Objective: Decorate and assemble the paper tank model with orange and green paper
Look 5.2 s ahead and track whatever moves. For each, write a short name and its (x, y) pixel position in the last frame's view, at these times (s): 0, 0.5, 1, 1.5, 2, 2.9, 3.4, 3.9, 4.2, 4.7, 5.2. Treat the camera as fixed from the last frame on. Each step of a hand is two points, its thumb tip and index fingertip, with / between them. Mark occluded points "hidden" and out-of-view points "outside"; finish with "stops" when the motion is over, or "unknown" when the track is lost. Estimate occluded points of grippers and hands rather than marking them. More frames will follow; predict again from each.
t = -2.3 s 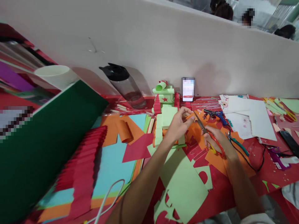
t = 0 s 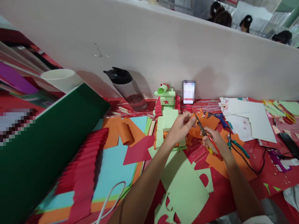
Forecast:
scissors with red and yellow handles: (204, 133) (204, 132) (204, 131) (203, 131) (202, 131) (240, 124) (221, 125) (212, 120) (210, 110) (209, 108) (203, 121)
orange paper sheet with cut edge: (204, 125) (202, 124) (201, 123) (200, 123) (201, 122) (218, 176) (209, 150) stops
small orange paper cutout: hidden hidden hidden hidden hidden hidden (203, 136) (201, 129) (193, 115) (187, 110) (183, 106)
left hand: (197, 118)/(193, 123) (199, 119)/(191, 124) (199, 119)/(190, 123) (198, 120)/(191, 125) (198, 121)/(194, 124) (202, 149)/(195, 150) (202, 137)/(201, 140) (202, 130)/(196, 133) (198, 117)/(192, 120) (190, 111)/(185, 118) (184, 107)/(181, 115)
right hand: (199, 136)/(201, 137) (203, 134)/(199, 135) (201, 133)/(199, 137) (204, 133)/(198, 135) (202, 133)/(199, 137) (247, 124)/(231, 127) (213, 129)/(216, 127) (202, 128)/(207, 122) (199, 113)/(206, 109) (200, 113)/(205, 110) (203, 127)/(199, 128)

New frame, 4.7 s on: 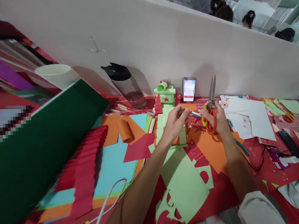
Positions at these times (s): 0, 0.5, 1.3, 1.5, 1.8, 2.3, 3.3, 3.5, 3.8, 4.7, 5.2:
scissors with red and yellow handles: (211, 106) (204, 119) (201, 119) (201, 119) (201, 119) (200, 119) (197, 118) (197, 119) (197, 119) (193, 118) (192, 118)
small orange paper cutout: (188, 108) (184, 104) (188, 106) (188, 106) (188, 107) (188, 106) (184, 106) stops
left hand: (191, 108)/(185, 116) (186, 105)/(182, 112) (190, 108)/(186, 115) stops
right hand: (201, 111)/(206, 108) (204, 125)/(200, 126) (198, 123)/(198, 125) (198, 124)/(199, 125) (199, 125)/(199, 126) (199, 124)/(200, 126) (196, 121)/(194, 124) (199, 122)/(194, 124) (198, 123)/(193, 124) (191, 121)/(191, 123) (191, 120)/(191, 124)

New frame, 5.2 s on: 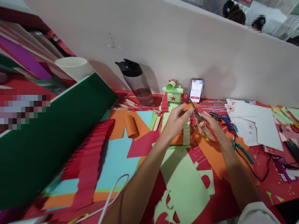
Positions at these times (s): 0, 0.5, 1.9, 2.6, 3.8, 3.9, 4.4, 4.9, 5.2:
scissors with red and yellow handles: (199, 119) (212, 110) hidden (204, 121) stops
small orange paper cutout: (190, 108) (198, 118) (189, 104) (191, 107) stops
left hand: (196, 109)/(193, 114) (204, 122)/(201, 125) (188, 105)/(185, 111) (193, 108)/(190, 114) stops
right hand: (199, 122)/(197, 125) (200, 117)/(206, 113) unknown

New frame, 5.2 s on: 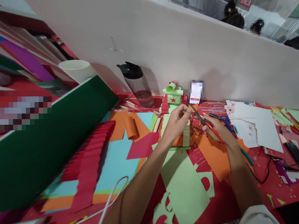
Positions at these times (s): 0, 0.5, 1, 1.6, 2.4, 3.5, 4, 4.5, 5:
scissors with red and yellow handles: (203, 122) (203, 122) (202, 122) (201, 121) (200, 121) (212, 112) (213, 112) (206, 121) (205, 121)
small orange paper cutout: (192, 108) (193, 108) (192, 108) (192, 108) (191, 110) (200, 119) (200, 115) (193, 111) (192, 111)
left hand: (192, 109)/(189, 115) (193, 110)/(189, 116) (194, 109)/(191, 118) (194, 109)/(191, 118) (193, 111)/(190, 120) (206, 125)/(200, 128) (203, 117)/(198, 121) (194, 112)/(190, 120) (193, 113)/(189, 120)
right hand: (200, 126)/(202, 129) (201, 125)/(202, 129) (202, 125)/(201, 129) (200, 125)/(200, 129) (200, 124)/(197, 127) (202, 119)/(208, 113) (202, 117)/(207, 112) (203, 126)/(202, 126) (202, 126)/(203, 127)

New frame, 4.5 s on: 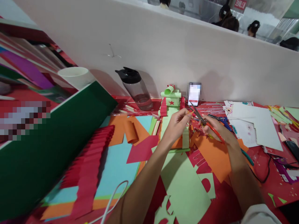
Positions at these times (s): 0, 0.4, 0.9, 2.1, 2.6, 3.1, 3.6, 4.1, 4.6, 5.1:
scissors with red and yellow handles: (204, 122) (203, 122) (203, 122) (203, 123) (203, 123) (205, 121) (211, 114) (206, 116) (202, 123) (202, 124)
small orange paper cutout: (191, 113) (190, 113) (190, 113) (190, 115) (190, 115) (191, 116) (200, 121) (194, 114) (189, 112) (189, 112)
left hand: (192, 114)/(189, 121) (191, 115)/(188, 122) (191, 115)/(186, 120) (191, 117)/(185, 121) (191, 117)/(186, 122) (191, 117)/(186, 123) (202, 124)/(196, 128) (195, 115)/(193, 122) (190, 112)/(188, 118) (191, 112)/(188, 119)
right hand: (201, 127)/(200, 127) (200, 127)/(201, 128) (200, 132)/(200, 128) (199, 129)/(201, 129) (198, 128)/(203, 130) (199, 127)/(204, 126) (201, 122)/(206, 115) (199, 126)/(200, 118) (199, 130)/(200, 129) (198, 129)/(201, 129)

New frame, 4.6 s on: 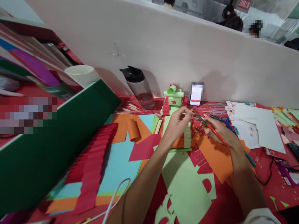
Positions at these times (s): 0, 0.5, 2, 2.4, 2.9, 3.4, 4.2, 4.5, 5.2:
scissors with red and yellow handles: (205, 123) (205, 124) (205, 124) (205, 124) (205, 124) (214, 125) (210, 141) stops
small orange paper cutout: (191, 111) (192, 111) (191, 112) (191, 112) (191, 112) (188, 108) (193, 117) (202, 117) (204, 121)
left hand: (193, 112)/(190, 118) (193, 112)/(190, 119) (192, 113)/(189, 120) (193, 113)/(190, 120) (193, 113)/(190, 119) (191, 109)/(189, 115) (193, 115)/(195, 116) (196, 122)/(204, 117) (203, 121)/(204, 115)
right hand: (201, 130)/(202, 129) (200, 129)/(203, 129) (202, 131)/(202, 130) (201, 132)/(203, 130) (199, 131)/(203, 129) (210, 135)/(212, 130) (205, 134)/(205, 133) (201, 121)/(201, 121) (204, 123)/(204, 119)

